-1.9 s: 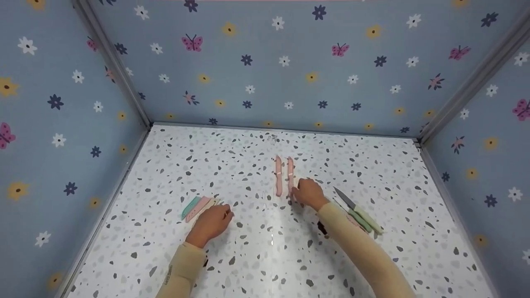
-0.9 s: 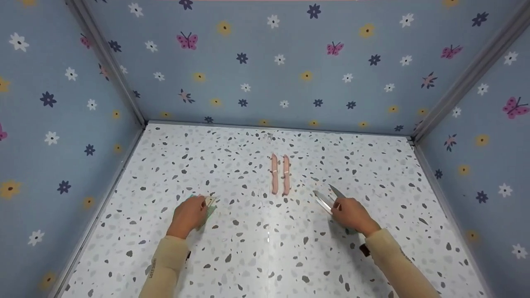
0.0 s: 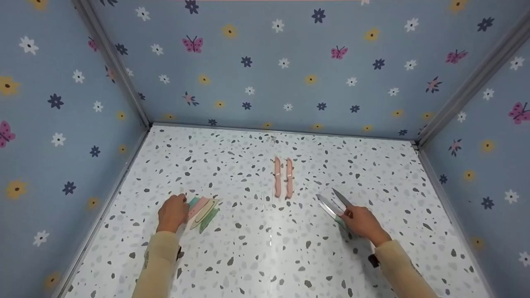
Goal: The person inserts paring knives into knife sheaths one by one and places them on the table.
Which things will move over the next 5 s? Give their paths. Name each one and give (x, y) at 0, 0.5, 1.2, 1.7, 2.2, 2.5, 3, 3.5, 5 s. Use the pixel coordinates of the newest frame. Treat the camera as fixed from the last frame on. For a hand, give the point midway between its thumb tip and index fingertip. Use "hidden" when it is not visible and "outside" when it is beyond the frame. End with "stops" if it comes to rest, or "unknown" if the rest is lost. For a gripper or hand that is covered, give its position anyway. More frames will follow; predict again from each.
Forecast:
teal knife sheath: (192, 204) (192, 202) (191, 197) (207, 196) (229, 204) (242, 206) (258, 203) (269, 203) (277, 208)
teal-handled paring knife: (335, 216) (335, 216) (335, 217) (334, 218) (334, 221) (333, 222) (334, 212) (327, 205) (312, 209)
left hand: (181, 197) (183, 202) (184, 194) (199, 194) (221, 202) (234, 204) (251, 201) (261, 199) (269, 205)
right hand: (336, 213) (343, 211) (336, 217) (334, 220) (333, 219) (332, 223) (329, 213) (320, 204) (302, 210)

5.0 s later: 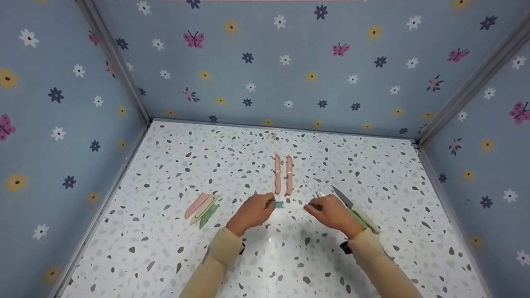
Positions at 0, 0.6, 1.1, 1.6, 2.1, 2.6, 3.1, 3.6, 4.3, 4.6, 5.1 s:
teal knife sheath: (277, 204) (280, 206) (283, 209) (285, 210) (284, 211) (286, 212) (286, 210) (285, 210) (292, 196) (307, 187) (308, 179)
teal-handled paring knife: (311, 205) (310, 207) (301, 209) (297, 210) (294, 211) (293, 211) (293, 210) (293, 210) (306, 199) (321, 193) (319, 185)
left hand: (269, 202) (271, 203) (274, 205) (275, 206) (275, 207) (277, 207) (278, 206) (275, 206) (257, 203) (245, 205) (234, 207)
right hand: (302, 206) (304, 208) (300, 209) (297, 210) (294, 211) (291, 211) (288, 210) (289, 208) (306, 199) (315, 192) (316, 184)

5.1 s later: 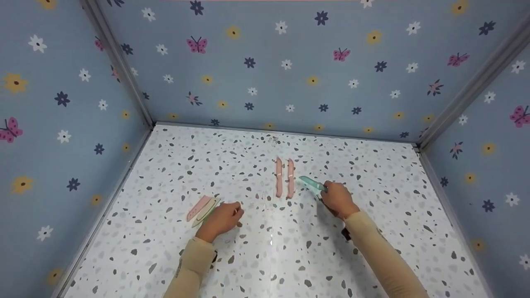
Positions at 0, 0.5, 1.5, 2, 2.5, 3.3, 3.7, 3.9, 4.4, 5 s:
teal knife sheath: (309, 182) (309, 179) (301, 172) stops
teal-handled paring knife: (320, 188) (317, 185) (303, 181) stops
green knife sheath: (210, 217) (210, 217) (210, 217) (210, 217) (210, 217) (210, 217) (210, 217) (210, 217) (210, 217) (220, 210)
left hand: (236, 210) (235, 211) (236, 216) (238, 219) (236, 216) (222, 212) (214, 210) (210, 208) stops
right hand: (317, 187) (314, 183) (298, 183) (294, 183) (293, 183) (318, 193) (327, 200) (333, 203) (337, 205) (346, 209)

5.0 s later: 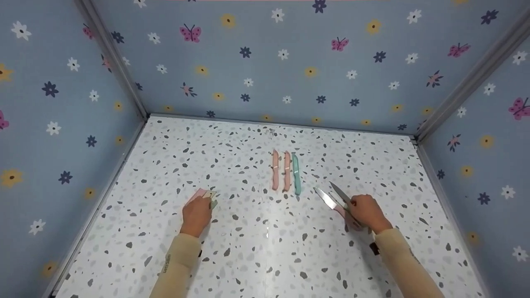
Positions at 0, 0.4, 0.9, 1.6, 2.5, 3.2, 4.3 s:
green knife sheath: (214, 204) (215, 208) (215, 209) (217, 208) (227, 202) (254, 201) (279, 202)
green-handled paring knife: (344, 205) (345, 207) (345, 207) (345, 206) (346, 201) (329, 198) (313, 198)
left hand: (205, 203) (207, 205) (207, 207) (212, 207) (220, 203) (247, 197) (268, 197)
right hand: (343, 202) (343, 209) (344, 208) (344, 210) (342, 199) (325, 195) (307, 196)

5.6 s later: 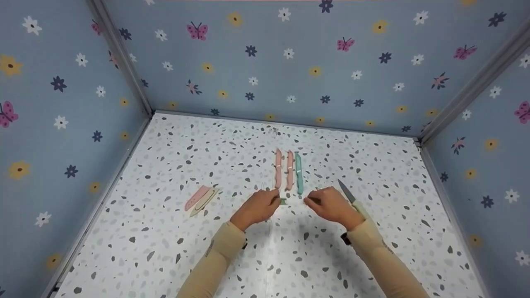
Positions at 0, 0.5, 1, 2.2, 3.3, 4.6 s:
green-handled paring knife: (308, 199) (304, 200) (301, 201) (297, 203) (294, 203) (304, 199)
left hand: (273, 198) (272, 199) (272, 199) (275, 200) (276, 199) (262, 196)
right hand: (302, 200) (300, 201) (297, 201) (294, 202) (289, 201) (298, 197)

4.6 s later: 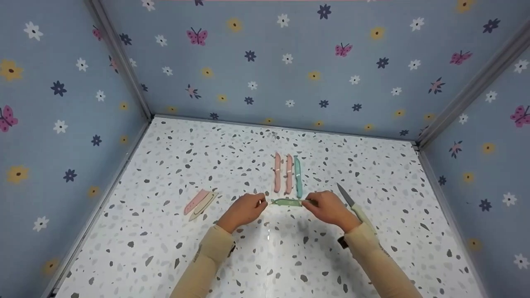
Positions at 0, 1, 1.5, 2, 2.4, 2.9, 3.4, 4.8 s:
green knife sheath: (287, 202) (314, 179) (313, 175) (310, 170) (305, 168) stops
green-handled paring knife: (303, 203) (325, 189) (320, 184) (312, 180) (307, 178) stops
left hand: (261, 200) (239, 206) (238, 207) (238, 208) (238, 209) (238, 209) (237, 207) (200, 186)
right hand: (297, 201) (321, 187) (318, 182) (309, 182) (302, 181) (302, 181) (306, 185) (321, 206)

